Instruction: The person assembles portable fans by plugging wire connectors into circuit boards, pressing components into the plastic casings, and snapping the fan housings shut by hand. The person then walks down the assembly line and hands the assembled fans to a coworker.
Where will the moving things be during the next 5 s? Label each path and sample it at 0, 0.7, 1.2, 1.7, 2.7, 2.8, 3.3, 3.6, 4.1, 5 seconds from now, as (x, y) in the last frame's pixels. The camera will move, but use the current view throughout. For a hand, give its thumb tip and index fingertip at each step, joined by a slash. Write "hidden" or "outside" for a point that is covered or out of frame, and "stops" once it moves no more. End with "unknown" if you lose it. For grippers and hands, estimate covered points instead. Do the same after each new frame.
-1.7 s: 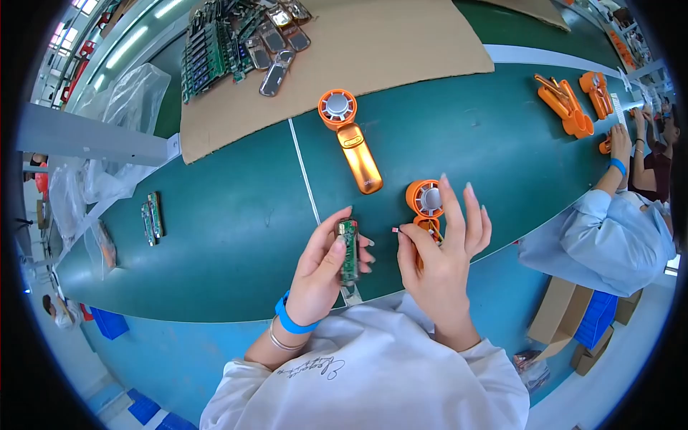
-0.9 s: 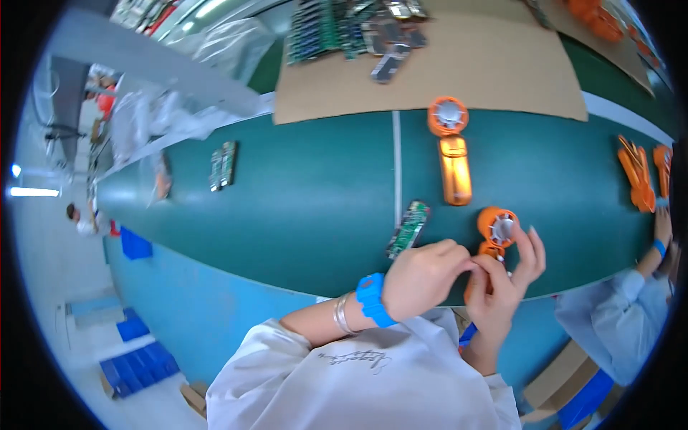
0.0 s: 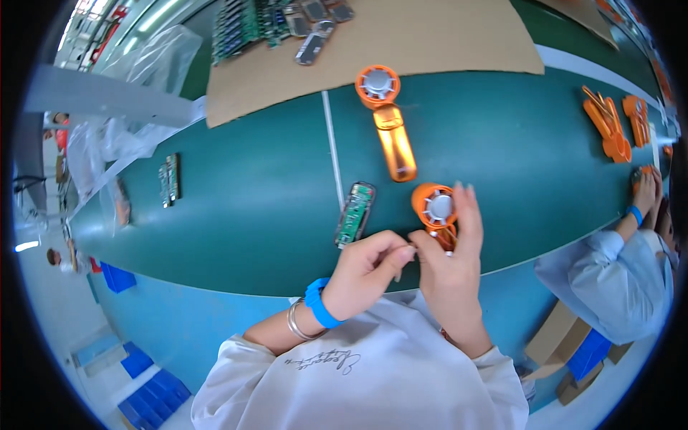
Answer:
orange fan with open handle and loose wires: (437, 217) (419, 227) (409, 219) (394, 214) (441, 195) (447, 197) (458, 204) (458, 212) (459, 212) (257, 309)
left hand: (409, 250)/(410, 259) (399, 259)/(400, 272) (399, 263)/(403, 271) (374, 251)/(379, 272) (371, 267)/(380, 278) (383, 267)/(394, 273) (394, 259)/(408, 253) (394, 255)/(406, 243) (395, 248)/(403, 230) (281, 310)/(274, 290)
right hand: (424, 243)/(423, 234) (420, 252)/(420, 248) (408, 259)/(416, 245) (392, 254)/(403, 247) (428, 235)/(433, 223) (434, 234)/(438, 222) (445, 253)/(439, 224) (461, 277)/(482, 260) (455, 250)/(476, 238) (280, 332)/(271, 326)

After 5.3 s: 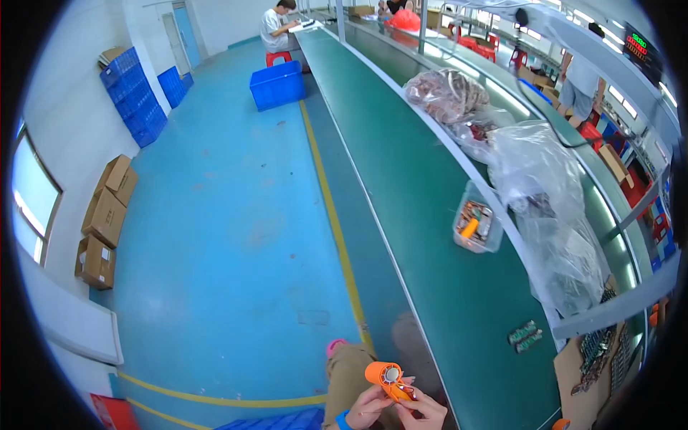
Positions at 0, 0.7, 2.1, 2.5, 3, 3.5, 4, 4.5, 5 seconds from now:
orange fan with open handle and loose wires: (391, 383) (243, 140) (260, 23) (272, 22) (281, 17) (288, 16) (291, 4) stops
left hand: (392, 399)/(402, 375) (302, 216)/(326, 212) (259, 41)/(266, 42) (271, 33)/(278, 31) (281, 27)/(287, 25) (288, 26)/(293, 26) (285, 30)/(289, 31) (254, 91)/(256, 94) (291, 64)/(292, 66)
right hand: (401, 405)/(405, 400) (245, 188)/(245, 188) (264, 39)/(264, 37) (277, 29)/(277, 28) (284, 25)/(284, 25) (290, 24)/(291, 24) (311, 31)/(310, 34) (316, 42)/(317, 44) (300, 60)/(302, 62)

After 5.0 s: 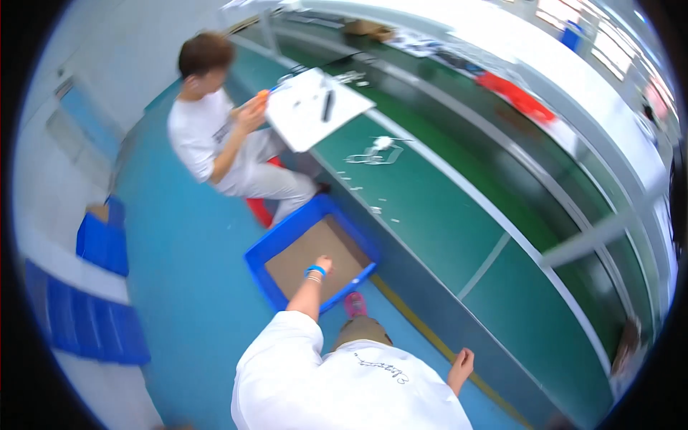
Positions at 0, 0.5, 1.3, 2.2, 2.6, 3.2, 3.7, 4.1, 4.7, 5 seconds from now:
left hand: (330, 264)/(333, 266) (455, 388)/(453, 384) outside unknown
right hand: (460, 353)/(460, 351) outside outside unknown

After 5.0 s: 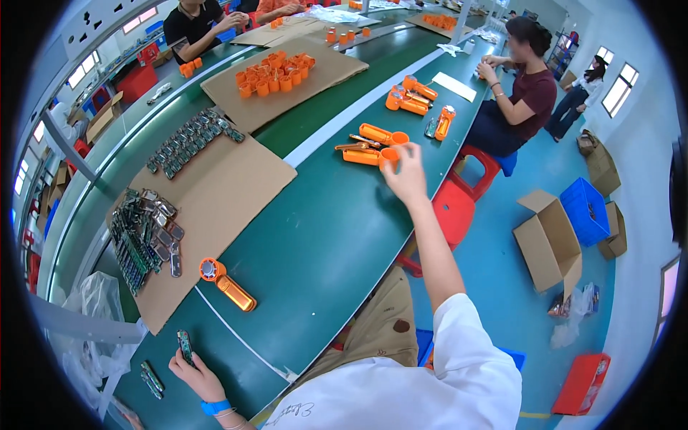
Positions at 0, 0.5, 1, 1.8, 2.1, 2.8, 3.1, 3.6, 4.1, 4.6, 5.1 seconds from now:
green circuit board on cover: (185, 347) (177, 372) stops
orange fan body with battery: (444, 123) (450, 122) (369, 228) (295, 314) (297, 315) (296, 315) (295, 319) stops
gold cover with circuit board: (431, 127) (431, 127) (364, 262) (295, 344) (291, 346) (290, 348) (292, 348) stops
left hand: (191, 359)/(178, 350) (185, 381)/(172, 380) (304, 329)/(272, 305) (292, 338)/(286, 322) (286, 341)/(281, 322) (292, 346)/(280, 323) (292, 346)/(280, 323) (292, 347)/(282, 325) (297, 348)/(285, 324) (297, 348)/(285, 325) (303, 347)/(287, 324)
right hand: (394, 160)/(401, 150) (441, 129)/(454, 135) (381, 249)/(385, 236) (315, 333)/(311, 307) (310, 318)/(296, 316) (302, 330)/(294, 326) (302, 334)/(296, 330) stops

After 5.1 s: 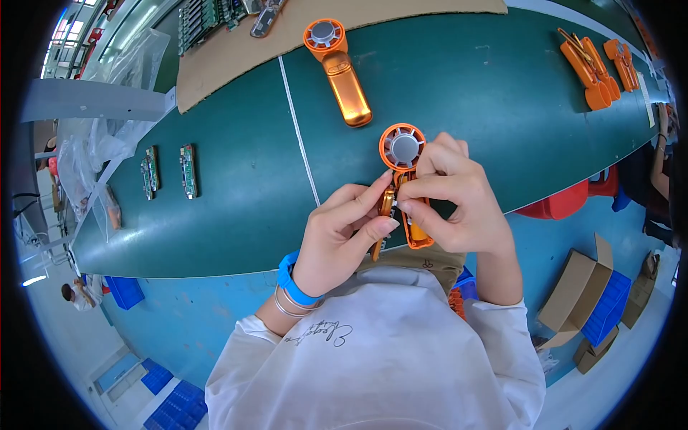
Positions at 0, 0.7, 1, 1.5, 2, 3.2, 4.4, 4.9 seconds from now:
left hand: (391, 224)/(391, 177) (380, 208)/(382, 167) (375, 208)/(378, 169) (378, 211)/(381, 169) stops
right hand: (411, 210)/(409, 204) (431, 219)/(415, 216) (428, 182)/(419, 170) (409, 195)/(407, 189) (409, 199)/(409, 195) (405, 192)/(402, 188) (410, 195)/(407, 195) (406, 193)/(408, 193)

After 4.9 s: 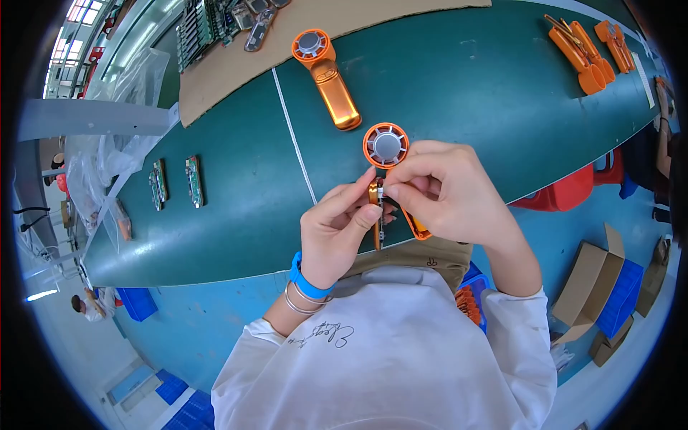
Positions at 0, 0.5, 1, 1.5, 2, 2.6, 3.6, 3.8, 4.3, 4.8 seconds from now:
orange fan body with battery: (396, 176) (402, 176) (403, 177) (405, 176) (410, 173) (413, 171) (362, 215) (342, 237) (342, 258) (343, 258)
gold cover with circuit board: (377, 213) (384, 216) (409, 205) (443, 193) (441, 203) (423, 194) (385, 236) (372, 262) (375, 285) (375, 281)
left hand: (378, 208)/(374, 168) (386, 208)/(380, 168) (392, 201)/(388, 170) (393, 204)/(389, 178) (406, 205)/(410, 175) (403, 209)/(401, 184) (377, 245)/(343, 162) (348, 279)/(318, 178) (328, 318)/(299, 198) (335, 313)/(298, 200)
right hand: (400, 191)/(402, 190) (413, 189)/(409, 182) (410, 241)/(430, 214) (448, 215)/(456, 192) (443, 221)/(451, 191) (418, 216)/(439, 183) (421, 249)/(414, 231) (396, 278)/(415, 248) (393, 293)/(410, 239) (401, 289)/(410, 238)

